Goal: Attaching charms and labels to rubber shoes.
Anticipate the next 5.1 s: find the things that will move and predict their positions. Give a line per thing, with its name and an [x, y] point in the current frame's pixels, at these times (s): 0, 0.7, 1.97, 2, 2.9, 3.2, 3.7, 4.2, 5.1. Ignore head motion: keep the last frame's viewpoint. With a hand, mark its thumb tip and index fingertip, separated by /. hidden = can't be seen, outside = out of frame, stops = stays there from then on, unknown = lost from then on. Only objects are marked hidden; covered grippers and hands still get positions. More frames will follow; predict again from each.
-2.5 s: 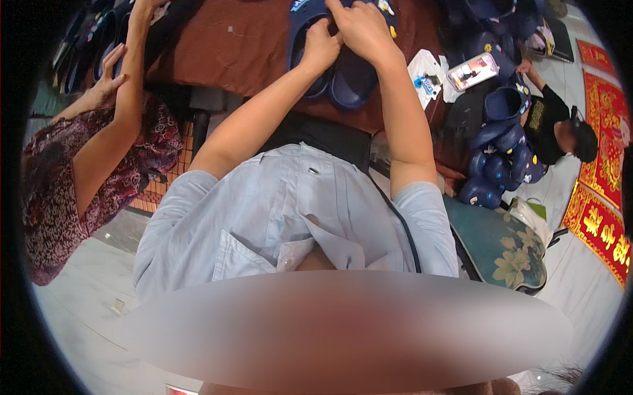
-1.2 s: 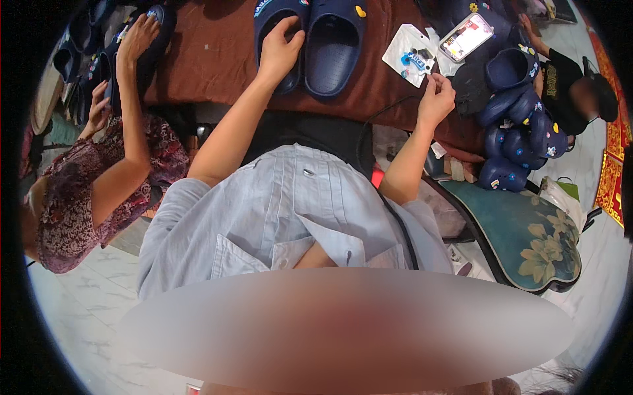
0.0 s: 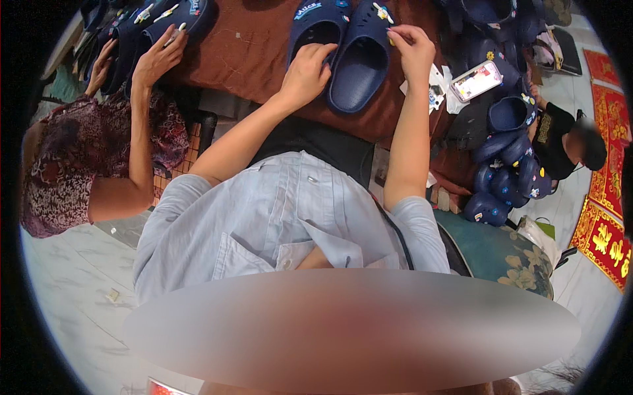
left hand: [326, 64]/[335, 46] [332, 69]/[340, 50] [334, 51]/[342, 33] [334, 50]/[342, 32] [327, 67]/[336, 47] [326, 70]/[335, 50] unknown
right hand: [393, 33]/[397, 29] [370, 28]/[371, 25] [362, 11]/[367, 12] [362, 11]/[366, 12] [375, 15]/[367, 20] [364, 22]/[368, 25] [361, 25]/[365, 29] [361, 25]/[364, 26] [425, 93]/[431, 90]

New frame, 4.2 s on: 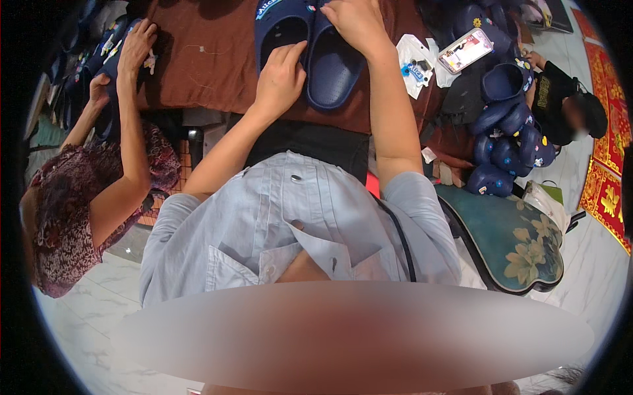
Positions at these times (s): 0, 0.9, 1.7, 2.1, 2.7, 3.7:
right hand: [328, 11]/[333, 10] [411, 69]/[416, 64] [420, 69]/[423, 63] [423, 74]/[425, 70] [382, 40]/[390, 37] [351, 45]/[365, 30]

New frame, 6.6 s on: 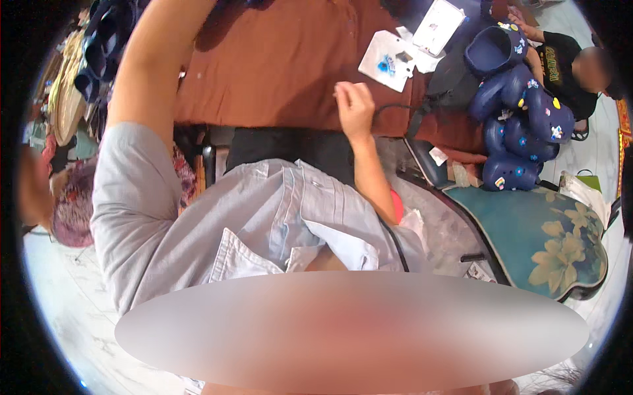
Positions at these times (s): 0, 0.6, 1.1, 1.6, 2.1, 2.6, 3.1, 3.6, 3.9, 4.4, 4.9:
red plastic stool: [396, 206] [377, 205] [381, 206] [395, 211] [431, 246] [485, 215] [253, 28] [254, 26] [277, 40] [293, 62] [267, 29]
left hand: outside [284, 66]/[288, 58] [280, 70]/[285, 64] [290, 73]/[296, 68] [301, 75]/[306, 71] [307, 73]/[313, 67] [230, 62]/[231, 50] [232, 80]/[228, 69] [246, 96]/[237, 83] [246, 109]/[236, 94] [237, 263]/[230, 245]
right hand: [338, 91]/[339, 89] [389, 189]/[392, 191] [367, 206]/[373, 206] [382, 215]/[392, 215] [411, 269]/[427, 263] [438, 331]/[469, 320] [339, 35]/outside outside [269, 16]/outside [274, 21]/outside [280, 16]/outside

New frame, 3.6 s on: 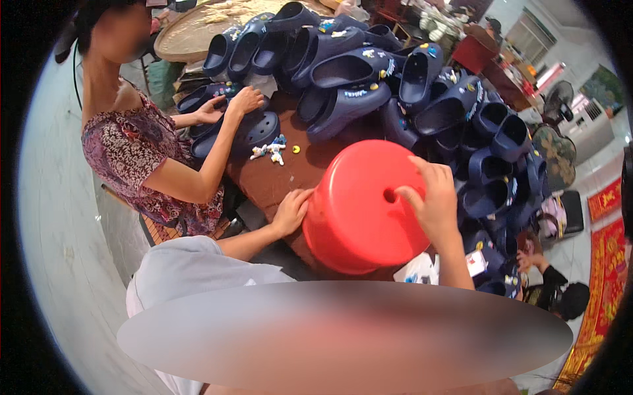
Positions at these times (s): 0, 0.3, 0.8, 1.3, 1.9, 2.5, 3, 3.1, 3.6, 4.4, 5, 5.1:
red plastic stool: [368, 205] [365, 215] [359, 237] [371, 212] [374, 213] [368, 213] [366, 214] [366, 214] [354, 230] stops
chair with black seat: hidden hidden hidden [240, 296] [237, 315] [229, 315] hidden hidden hidden hidden hidden hidden
navy rubber clog with yellow heart: hidden hidden hidden hidden hidden hidden hidden hidden hidden [408, 105] [375, 111] [360, 134]
navy rubber clog with Alice label: hidden hidden hidden hidden hidden hidden hidden hidden hidden [434, 126] [410, 157] [397, 183]
blue Alice label charm: hidden hidden hidden hidden hidden hidden hidden hidden hidden hidden [471, 136] [459, 168]
blue Alice label charm: hidden hidden hidden hidden hidden hidden hidden hidden hidden hidden [457, 111] [445, 141]
left hand: [309, 203]/[313, 191] [306, 222]/[308, 205] [296, 228]/[299, 210] [192, 315]/[197, 299] [172, 331]/[166, 334] [181, 321]/[175, 317] [316, 167]/[326, 158] [353, 146]/[365, 137] [418, 96]/[418, 82] [432, 120]/[436, 100] [394, 137]/[409, 113] [380, 168]/[396, 141]
right hand: [398, 192]/[414, 164] [383, 212]/[391, 179] [382, 216]/[387, 188] [384, 207]/[390, 185] [390, 203]/[395, 182] [383, 204]/[389, 183] [387, 203]/[399, 186] [396, 199]/[413, 186] [387, 204]/[405, 193] [380, 196]/[399, 185] [413, 189]/[418, 186] [428, 191]/[428, 192]

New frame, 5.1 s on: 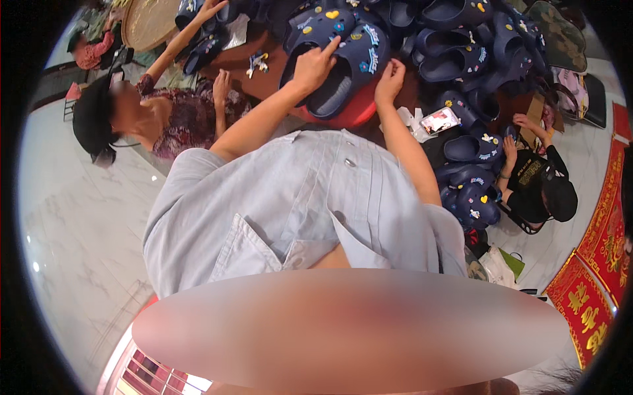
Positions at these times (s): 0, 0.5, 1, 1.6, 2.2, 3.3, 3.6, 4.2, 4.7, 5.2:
navy rubber clog with yellow heart: [312, 44] [315, 65] [322, 66] [325, 72] [325, 81] [329, 75] [333, 74] [327, 79] [329, 70] [329, 67]
navy rubber clog with Alice label: [351, 67] [354, 82] [361, 82] [364, 84] [362, 89] [364, 84] [372, 81] [366, 90] [362, 91] [360, 92]
blue Alice label charm: [373, 60] [368, 85] [375, 89] [343, 109] [343, 109] [343, 109] [343, 109] hidden hidden hidden
blue Alice label charm: [371, 35] [373, 52] [373, 52] [373, 52] [373, 52] [374, 49] [381, 45] [375, 52] hidden hidden
left hand: [335, 60]/[341, 39] [340, 81]/[344, 58] [350, 82]/[354, 56] [326, 86]/[328, 76] [320, 52]/[311, 54] [325, 50]/[317, 50] [317, 49]/[315, 49] [302, 69]/[304, 68] [336, 99]/[331, 96] [332, 98]/[331, 92]
right hand: [387, 63]/[389, 62] [372, 69]/[383, 73] [388, 79]/[386, 78] [379, 74]/[395, 80] [387, 85]/[384, 83] [377, 59]/[395, 57] [383, 44]/[395, 51] [369, 56]/[376, 44] [368, 51]/[377, 47] [369, 49]/[377, 48]

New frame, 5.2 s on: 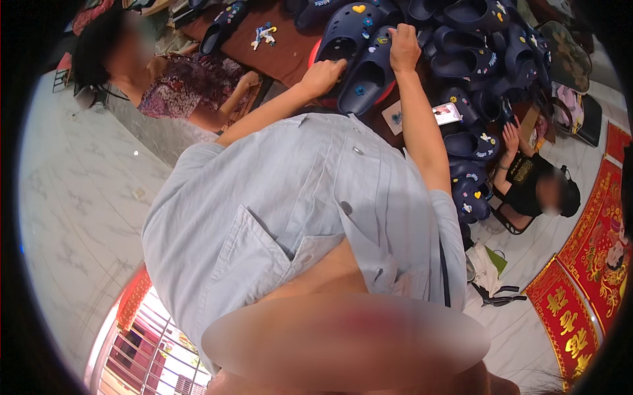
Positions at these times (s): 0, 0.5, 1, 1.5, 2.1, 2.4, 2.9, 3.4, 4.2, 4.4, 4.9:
navy rubber clog with yellow heart: [343, 42] [346, 38] [339, 58] [337, 57] [337, 61] [337, 59] [343, 41] [341, 43] [337, 52] [340, 52] [342, 57]
left hand: [342, 74]/[341, 67] [347, 53]/[344, 48] [370, 41]/[361, 29] [371, 30]/[366, 27] [367, 16]/[362, 14] [359, 9]/[361, 8] [339, 77]/[343, 66] [346, 73]/[343, 61] [370, 12]/[352, 8] [369, 12]/[356, 11] [370, 14]/[363, 9]
right hand: [388, 31]/[398, 31] [359, 75]/[367, 67] [374, 41]/[375, 35] [376, 38]/[378, 35] [375, 39]/[381, 37] [374, 38]/[382, 34] [374, 37]/[386, 37] [379, 56]/[384, 61] [374, 28]/[381, 27] [367, 22]/[374, 13] [367, 24]/[372, 19]

